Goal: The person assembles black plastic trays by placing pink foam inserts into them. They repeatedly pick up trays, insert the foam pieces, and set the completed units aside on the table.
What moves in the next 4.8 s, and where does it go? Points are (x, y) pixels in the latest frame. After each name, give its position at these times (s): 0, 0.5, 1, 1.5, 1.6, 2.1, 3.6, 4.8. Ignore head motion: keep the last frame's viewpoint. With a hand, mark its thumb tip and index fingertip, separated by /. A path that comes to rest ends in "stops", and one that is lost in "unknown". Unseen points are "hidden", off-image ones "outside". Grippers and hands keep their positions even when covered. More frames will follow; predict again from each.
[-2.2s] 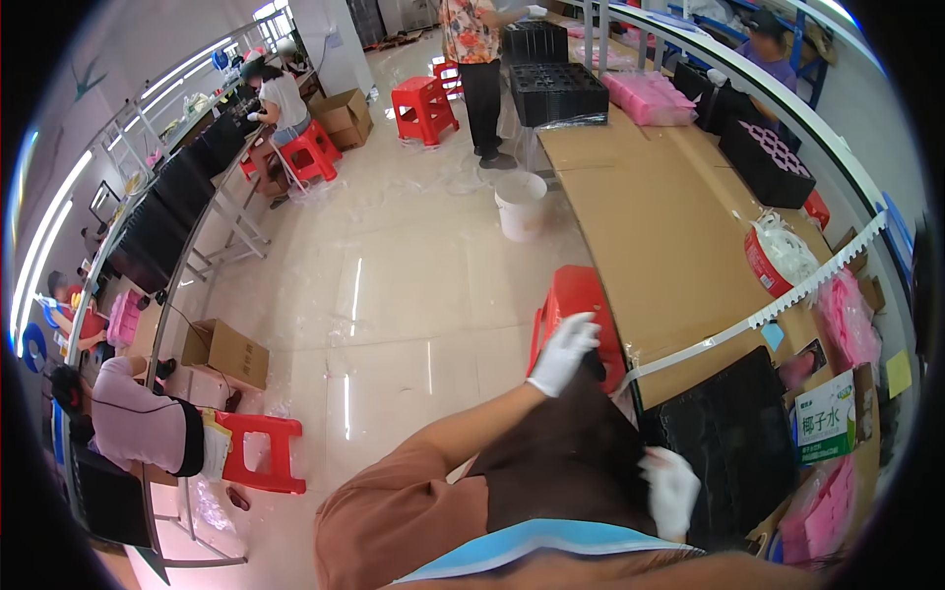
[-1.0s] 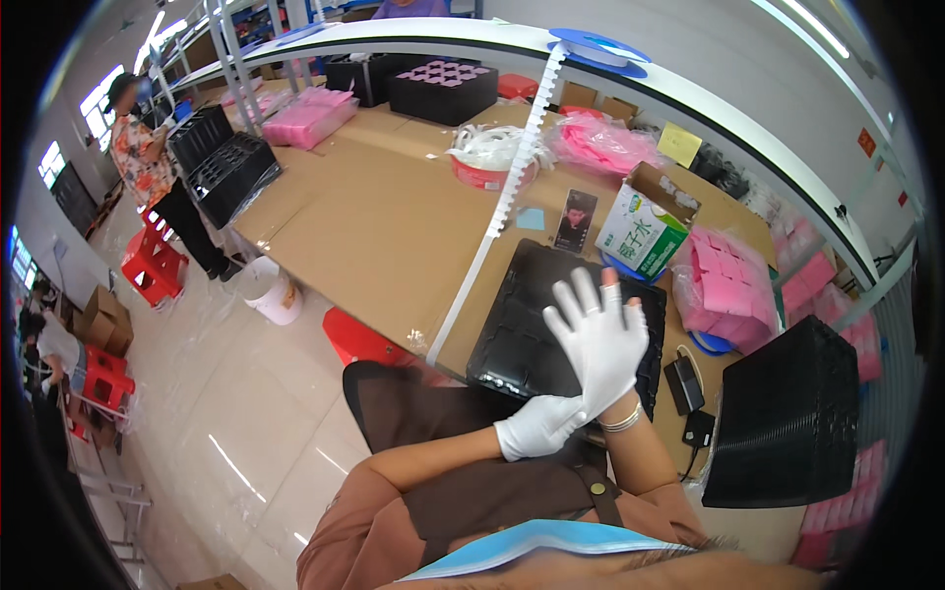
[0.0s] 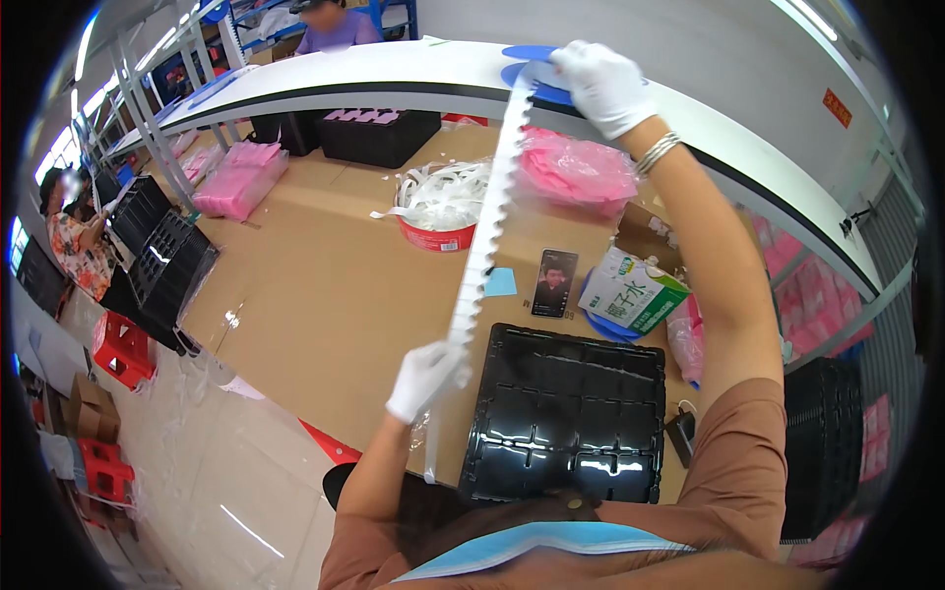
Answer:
black plastic tray: (569, 416) (569, 416) (569, 416) (569, 416) (559, 415) (579, 427) (588, 423) (588, 423)
white strip of adhesive tabs: (487, 236) (484, 268) (492, 279) (455, 274) (466, 267) (470, 259) (486, 304) (468, 312)
blue tape reel: (546, 74) (569, 72) (560, 83) (557, 85) stops
left hand: (457, 351)/(464, 358) (431, 453)/(439, 460) (430, 483)/(435, 497) (439, 405)/(448, 403) (448, 397)/(461, 391) (481, 403)/(488, 394) (519, 432)/(539, 418) (487, 419)/(493, 416)
right hand: (579, 66)/(567, 61) (619, 71)/(606, 62) (639, 119)/(626, 97) (560, 424)/(569, 392) (626, 415)/(650, 385) (670, 458)/(671, 445) (529, 442)/(531, 435) (519, 441)/(519, 435)

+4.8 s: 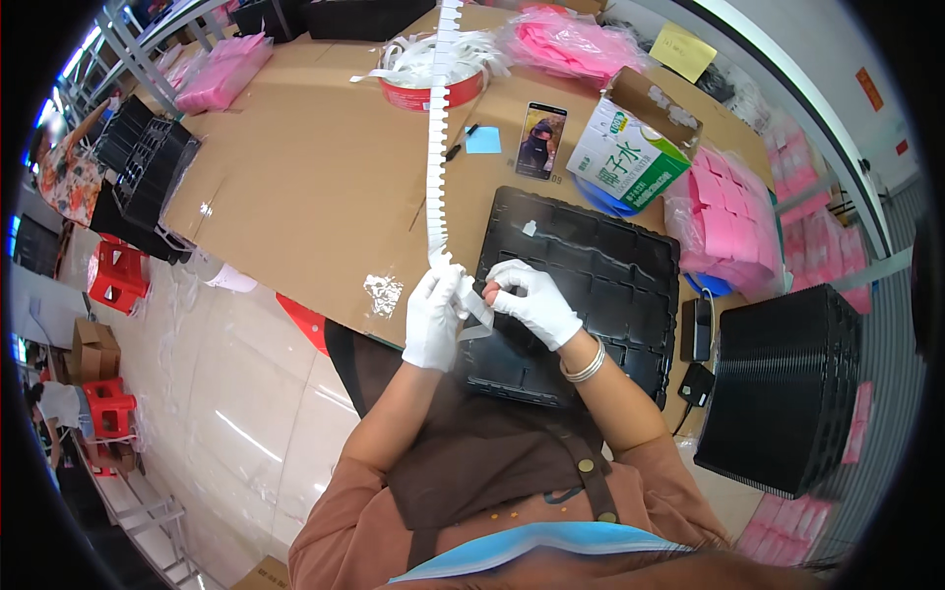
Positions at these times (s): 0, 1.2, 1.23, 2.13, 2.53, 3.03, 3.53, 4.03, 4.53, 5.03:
white strip of adhesive tabs: (437, 147) (420, 164) (422, 165) (431, 147) (425, 144) (406, 128) (390, 133) (392, 142) (417, 149) (397, 151)
left hand: (452, 269)/(461, 268) (422, 275)/(431, 270) (422, 275)/(432, 271) (436, 267)/(444, 268) (409, 269)/(414, 256) (393, 285)/(401, 276) (392, 294)/(405, 288) (400, 302)/(413, 297) (466, 322)/(477, 320) (460, 318)/(472, 312)
right hand: (489, 300)/(490, 294) (510, 331)/(512, 315) (504, 330)/(506, 312) (474, 320)/(474, 319) (564, 298)/(564, 294) (649, 247)/(648, 244) (666, 240)/(667, 232) (663, 249)/(664, 239) (483, 342)/(486, 327) (491, 344)/(496, 343)

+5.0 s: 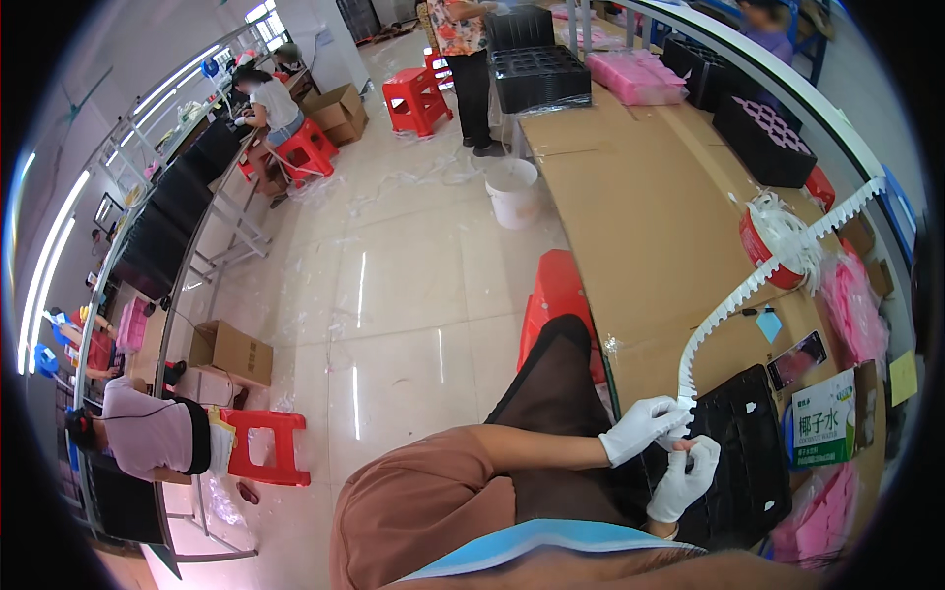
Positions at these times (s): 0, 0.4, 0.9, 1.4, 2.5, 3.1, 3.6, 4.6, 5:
white strip of adhesive tabs: (756, 280) (762, 273) (754, 320) (770, 332) (765, 333) (773, 320) (775, 322) (764, 324) (741, 334)
left hand: (683, 410)/(687, 415) (678, 398)/(678, 408) (671, 418)/(669, 425) (670, 426)/(666, 431) (665, 430)/(659, 436) (661, 437)/(655, 439) (663, 439)/(659, 440) (672, 444)/(667, 448) (660, 422)/(657, 436)
right hand: (679, 444)/(683, 447) (745, 512)/(743, 514) (726, 561)/(725, 561) (690, 560)/(691, 561) (704, 568)/(704, 567) (767, 510)/(767, 507) (768, 509)/(766, 508) (752, 407)/(750, 409) (703, 461)/(700, 457)

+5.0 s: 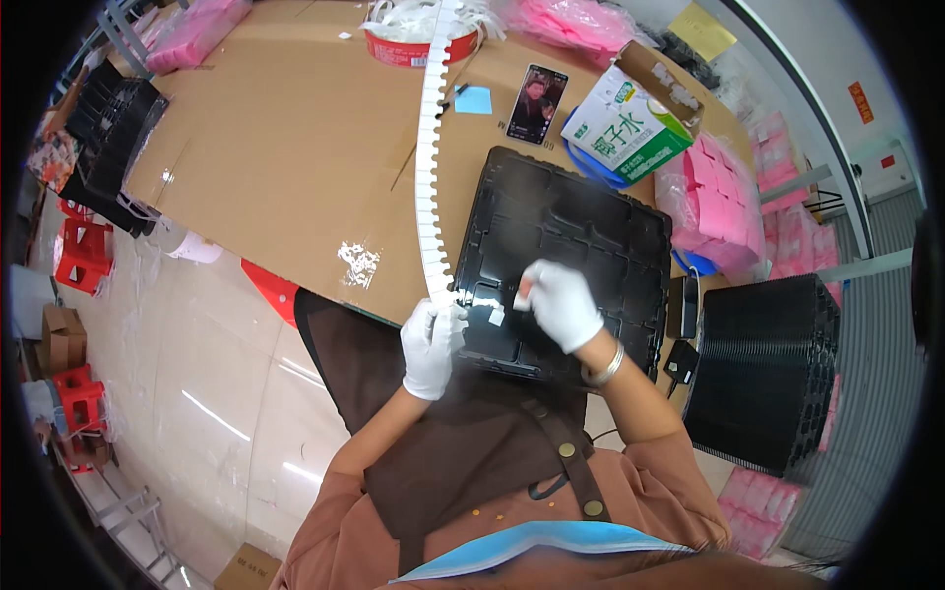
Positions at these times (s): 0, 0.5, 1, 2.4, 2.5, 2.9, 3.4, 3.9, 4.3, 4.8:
pink foam insert sheet: hidden hidden hidden (735, 197) (734, 199) (731, 194) (718, 187) (675, 209) (531, 215) (563, 258)
white strip of adhesive tabs: (427, 162) (430, 178) (430, 155) (520, 89) stops
left hand: (449, 308)/(461, 317) (453, 319)/(463, 324) (446, 318)/(457, 325) (657, 281)/(657, 277) (642, 273)/(642, 270) (610, 242)/(611, 243) (617, 240)/(617, 244) (655, 224)/(657, 226) (481, 226)/(484, 227) (486, 283)/(479, 255)
right hand: (533, 282)/(526, 283) (517, 306)/(509, 302) (650, 166)/(643, 167) (702, 217)/(712, 211) (699, 218)/(711, 211) (697, 216)/(704, 216) (730, 198)/(722, 196) (714, 280)/(710, 265) (600, 245)/(614, 236) (651, 282)/(651, 284)

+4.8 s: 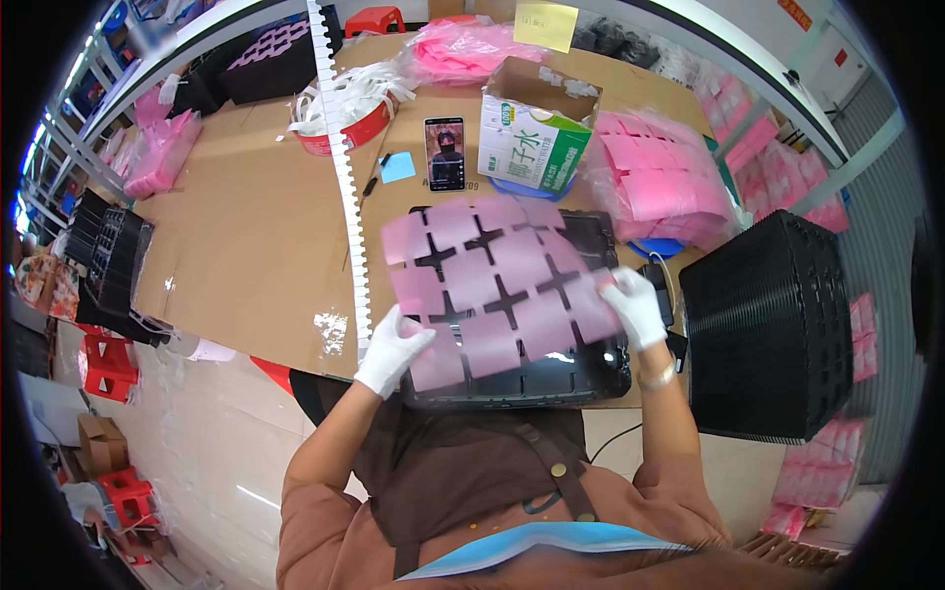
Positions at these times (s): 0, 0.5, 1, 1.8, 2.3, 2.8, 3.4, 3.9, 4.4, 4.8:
black plastic tray: (514, 313) (514, 313) (514, 313) (514, 313) (514, 313) (514, 313) (514, 313) (512, 302) (457, 297) (244, 305)
pink foam insert sheet: (499, 291) (514, 304) (513, 302) (517, 304) (518, 306) (518, 306) (518, 306) (509, 307) (450, 304) (242, 307)
left hand: (430, 333)/(422, 309) (433, 334)/(415, 295) (425, 342)/(402, 308) (508, 284)/(492, 242) (474, 272)/(455, 238) (459, 341)/(450, 319) (463, 432)/(451, 386) (442, 343)/(428, 323) (406, 366)/(375, 330) (250, 381)/(232, 378)
right hand: (600, 287)/(603, 288) (607, 341)/(609, 345) (610, 340)/(615, 343) (571, 231)/(567, 229) (592, 226)/(590, 224) (582, 325)/(586, 310) (593, 419)/(604, 382) (626, 326)/(632, 319) (651, 295)/(649, 288) (512, 336)/(502, 322)

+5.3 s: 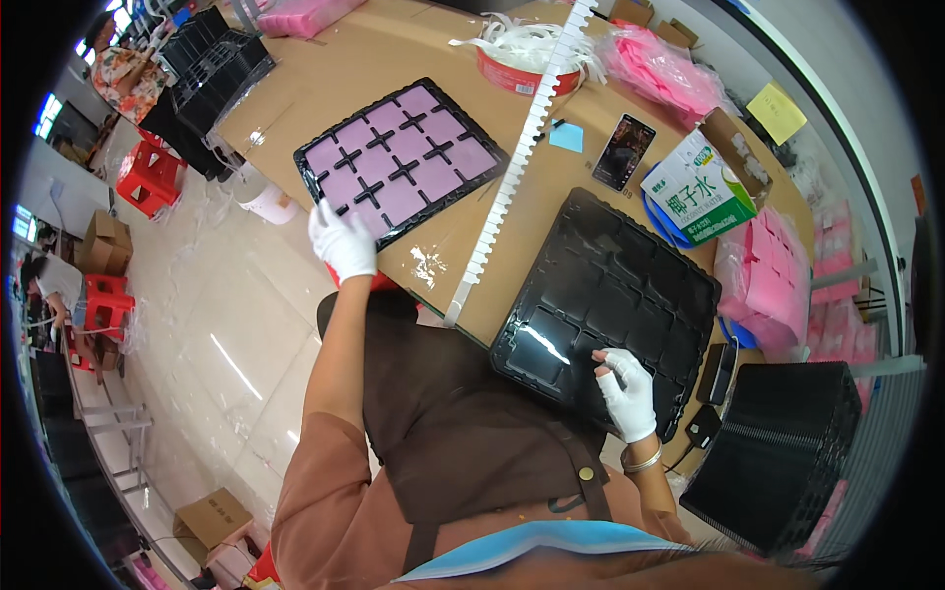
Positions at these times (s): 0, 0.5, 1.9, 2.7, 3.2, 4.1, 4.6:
white strip of adhesive tabs: (520, 159) (527, 161) (523, 153) (519, 159) (557, 179) (566, 171) (646, 181)
left hand: (364, 219)/(334, 204) (487, 234)/(474, 225) (476, 228)/(476, 230) (454, 235)/(457, 240) (466, 243)/(467, 249) (474, 248)/(475, 251) (476, 244)/(475, 252)
right hand: (597, 372)/(598, 358) (564, 356)/(561, 345) (595, 232)/(595, 230) (539, 322)/(542, 321) (512, 311)/(511, 299) (525, 326)/(536, 309) (689, 294)/(698, 297)

